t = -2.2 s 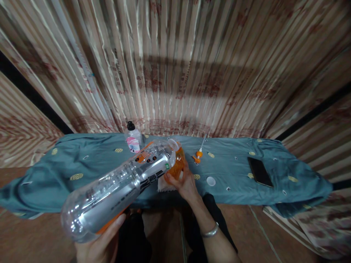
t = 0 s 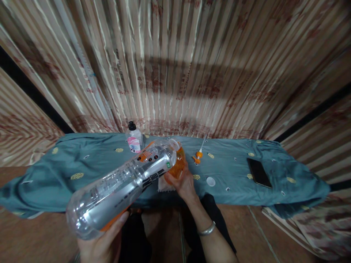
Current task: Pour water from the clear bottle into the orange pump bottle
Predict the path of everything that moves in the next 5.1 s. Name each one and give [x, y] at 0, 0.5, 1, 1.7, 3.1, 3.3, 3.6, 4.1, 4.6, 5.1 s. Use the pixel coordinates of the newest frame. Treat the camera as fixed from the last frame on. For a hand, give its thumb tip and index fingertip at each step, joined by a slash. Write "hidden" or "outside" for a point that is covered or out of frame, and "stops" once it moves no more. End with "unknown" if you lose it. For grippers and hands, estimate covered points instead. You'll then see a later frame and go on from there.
left hand: [128, 207]/[97, 187] [129, 207]/[98, 187] [129, 206]/[100, 186] [128, 206]/[103, 188] [130, 207]/[101, 188] [129, 206]/[100, 187] [130, 208]/[99, 187] [130, 203]/[104, 185] [125, 203]/[107, 187] [121, 201]/[101, 183]

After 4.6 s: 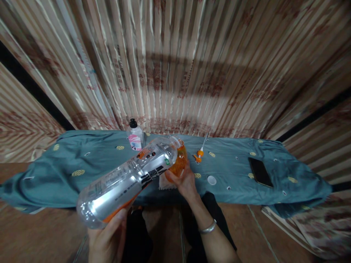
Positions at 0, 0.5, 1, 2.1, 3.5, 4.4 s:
large clear plastic bottle with silver and orange label: [128, 181] [127, 181] [123, 184] [122, 184] [120, 187] [120, 188]
left hand: [127, 201]/[108, 184] [123, 198]/[103, 180] [123, 205]/[105, 195] [120, 203]/[101, 187] [126, 207]/[99, 193] [126, 207]/[95, 189]

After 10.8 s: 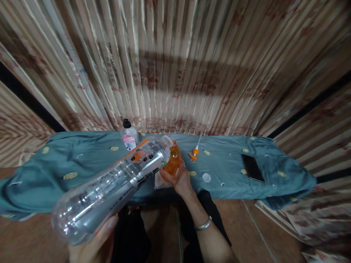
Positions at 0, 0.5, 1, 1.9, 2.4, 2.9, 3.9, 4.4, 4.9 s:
left hand: [119, 207]/[95, 193] [120, 207]/[95, 189] [122, 205]/[91, 186] [118, 203]/[94, 188] [118, 205]/[97, 192] [119, 203]/[95, 188] [118, 204]/[89, 187] stops

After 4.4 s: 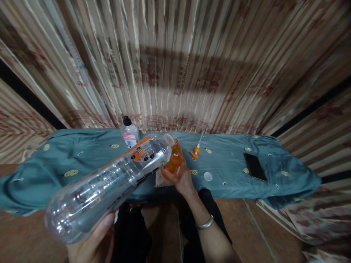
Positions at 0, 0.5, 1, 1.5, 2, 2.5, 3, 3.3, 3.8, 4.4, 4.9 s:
left hand: [118, 205]/[88, 187] [120, 205]/[86, 186] [119, 206]/[83, 186] [118, 205]/[82, 186] [119, 206]/[83, 186] [119, 208]/[86, 192] [119, 207]/[80, 186] [120, 204]/[83, 186] [117, 205]/[79, 186] [119, 206]/[82, 186] [120, 206]/[84, 187]

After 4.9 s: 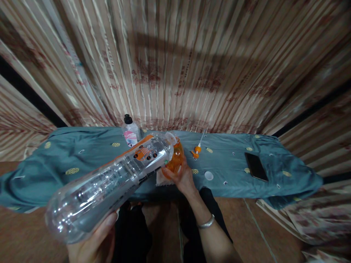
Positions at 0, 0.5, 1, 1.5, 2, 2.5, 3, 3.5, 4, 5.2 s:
left hand: [121, 204]/[85, 186] [120, 205]/[83, 184] [122, 203]/[83, 184] [121, 205]/[84, 186] [123, 202]/[89, 183] [122, 204]/[82, 183] [122, 205]/[96, 191] [121, 203]/[94, 190] [120, 204]/[93, 190] [117, 201]/[93, 182]

